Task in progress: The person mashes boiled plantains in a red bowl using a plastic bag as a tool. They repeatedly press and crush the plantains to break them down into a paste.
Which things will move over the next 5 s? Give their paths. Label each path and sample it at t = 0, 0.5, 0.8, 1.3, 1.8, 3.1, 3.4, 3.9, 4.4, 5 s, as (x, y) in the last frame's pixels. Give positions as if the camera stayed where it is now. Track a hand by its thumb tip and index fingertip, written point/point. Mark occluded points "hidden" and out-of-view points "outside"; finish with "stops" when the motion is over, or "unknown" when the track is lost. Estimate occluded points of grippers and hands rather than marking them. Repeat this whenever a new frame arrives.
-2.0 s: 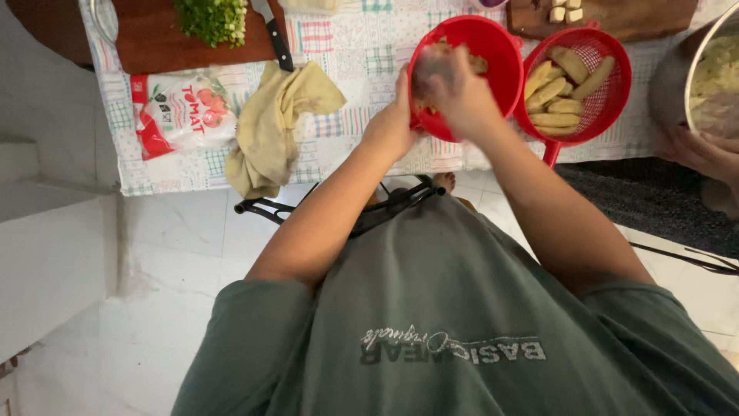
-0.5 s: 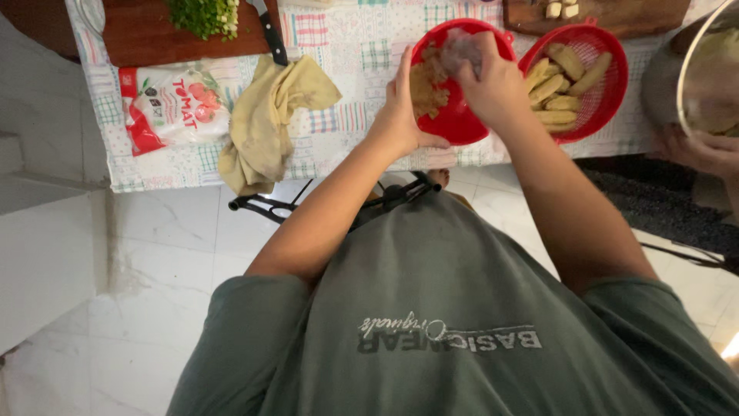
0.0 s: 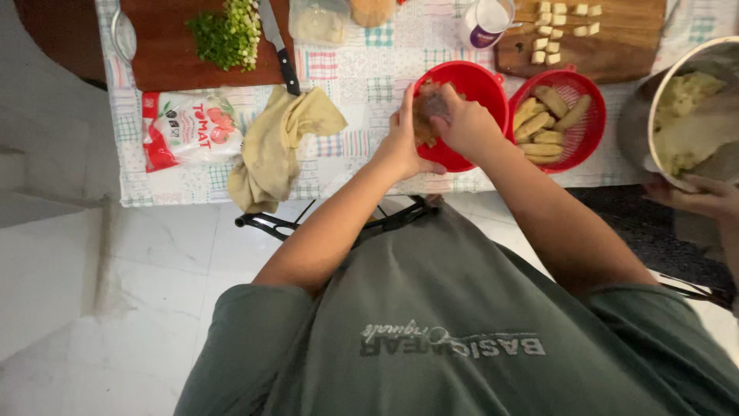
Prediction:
pestle wrapped in a plastic bag: (436, 105) (436, 111) (432, 109) (468, 111) (448, 92) (443, 100) (460, 95) (461, 98) (433, 119) (467, 113)
left hand: (443, 175)/(404, 84) (440, 178)/(402, 91) (440, 179)/(398, 97) (442, 171)/(391, 113) (444, 172)/(391, 116) (442, 170)/(400, 106) (439, 170)/(399, 106) (439, 176)/(402, 111) (439, 174)/(406, 106) (439, 169)/(407, 102)
right hand: (434, 123)/(443, 93) (433, 124)/(441, 102) (430, 121)/(439, 97) (465, 126)/(482, 99) (449, 108)/(464, 87) (443, 112)/(454, 93) (462, 110)/(479, 94) (453, 106)/(470, 93) (432, 128)/(446, 114) (469, 121)/(479, 109)

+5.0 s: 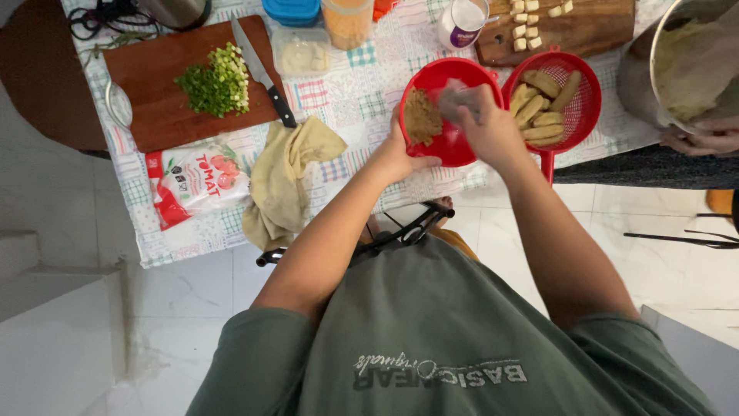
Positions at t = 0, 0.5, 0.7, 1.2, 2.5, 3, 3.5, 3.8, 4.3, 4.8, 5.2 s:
pestle wrapped in a plastic bag: (460, 103) (447, 91) (441, 98) (450, 94) (451, 112) (460, 119) (464, 124) (460, 116) (529, 124) stops
left hand: (440, 163)/(399, 100) (440, 164)/(397, 103) (440, 165)/(398, 102) (441, 163)/(399, 98) (431, 170)/(408, 102) (428, 170)/(408, 106) (431, 170)/(402, 110) (432, 169)/(411, 113) (432, 172)/(391, 106) (425, 175)/(394, 118) (435, 171)/(403, 118)
right hand: (462, 111)/(472, 97) (449, 98)/(458, 86) (443, 98)/(450, 85) (448, 102)/(460, 76) (453, 103)/(457, 93) (458, 110)/(466, 100) (466, 115)/(466, 108) (453, 123)/(463, 95) (509, 136)/(526, 114) (581, 100)/(580, 80) (595, 110)/(591, 92)

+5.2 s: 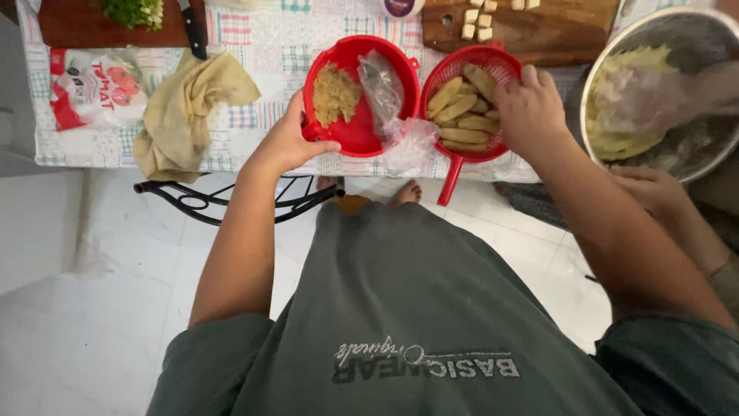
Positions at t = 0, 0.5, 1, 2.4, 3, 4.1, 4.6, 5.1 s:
pestle wrapped in a plastic bag: (383, 91) (383, 91) (383, 91) (383, 91) (383, 91) (331, 83) (317, 82) (299, 104)
long boiled plantain: (487, 92) (483, 88) (348, 74) (348, 99) stops
short boiled plantain: (479, 81) (479, 81) (479, 81) (472, 79) (336, 72) (289, 77) stops
left hand: (337, 150)/(312, 88) (332, 144)/(299, 84) (355, 146)/(318, 88) stops
right hand: (511, 119)/(510, 98) (459, 108)/(481, 94) (354, 92)/(350, 66) (478, 73)/(502, 86) (360, 76)/(377, 77) (385, 113)/(396, 80) (380, 107)/(390, 75) (371, 130)/(374, 95)

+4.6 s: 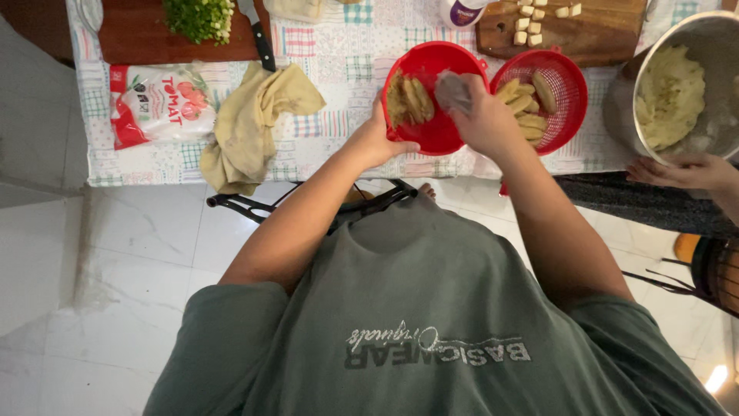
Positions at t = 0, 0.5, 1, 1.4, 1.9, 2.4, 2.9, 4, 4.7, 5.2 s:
pestle wrapped in a plastic bag: (456, 94) (439, 115) (438, 102) (454, 98) (440, 107) (432, 139) (452, 92) (429, 86) (431, 88) (424, 91)
right hand: (454, 111)/(465, 79) (445, 134)/(448, 99) (437, 116)/(443, 89) (458, 112)/(468, 92) (441, 119)/(453, 97) (433, 154)/(439, 129) (451, 104)/(465, 76) (433, 104)/(439, 71) (438, 104)/(441, 72) (430, 107)/(434, 79)

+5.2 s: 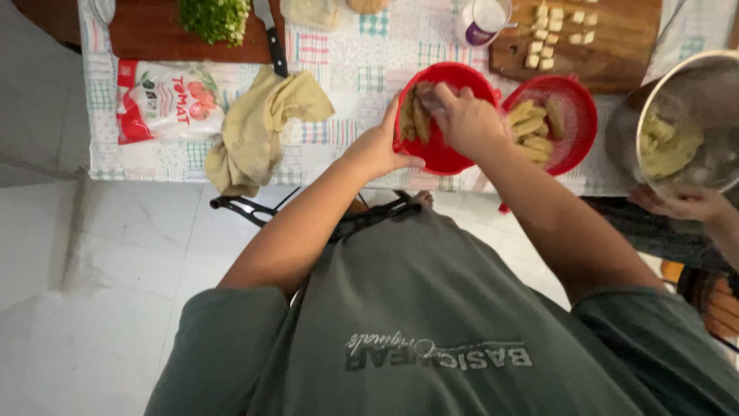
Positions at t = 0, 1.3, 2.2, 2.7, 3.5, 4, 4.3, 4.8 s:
pestle wrapped in a plastic bag: (431, 98) (436, 99) (434, 98) (447, 94) (440, 100) (459, 108) (414, 139) (456, 109)
right hand: (435, 114)/(440, 87) (444, 113)/(446, 81) (431, 113)/(441, 81) (443, 111)/(460, 84) (438, 114)/(451, 85) (456, 123)/(476, 91) (419, 158)/(421, 128) (455, 122)/(469, 100)

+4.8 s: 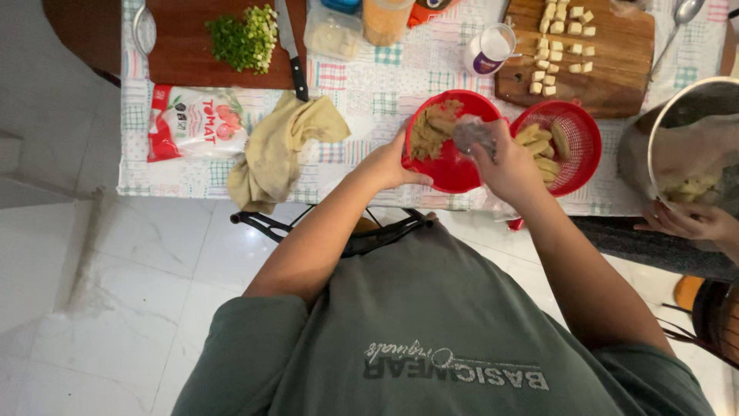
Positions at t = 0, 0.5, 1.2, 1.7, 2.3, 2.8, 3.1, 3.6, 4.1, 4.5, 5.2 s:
red plastic bowl: (455, 141) (457, 139) (459, 142) (459, 147) (459, 147) (454, 147) (459, 150) (456, 153) (463, 142) (463, 148) (479, 137)
pestle wrapped in a plastic bag: (473, 136) (460, 133) (460, 125) (453, 124) (443, 123) (447, 122) (433, 138) (466, 134) (453, 129) (451, 125) (473, 115)
left hand: (430, 184)/(411, 112) (431, 185)/(411, 116) (432, 187)/(413, 117) (430, 189)/(416, 119) (431, 192)/(418, 119) (432, 192)/(418, 119) (435, 190)/(425, 117) (435, 192)/(424, 120) (434, 190)/(420, 119) (436, 190)/(425, 116) (443, 181)/(426, 102)
right hand: (472, 148)/(485, 127) (460, 150)/(475, 127) (457, 140)/(472, 112) (452, 134)/(463, 111) (444, 135)/(458, 115) (449, 133)/(465, 113) (431, 146)/(444, 119) (466, 135)/(485, 117) (449, 144)/(463, 124) (449, 134)/(466, 114) (467, 133)/(480, 103)

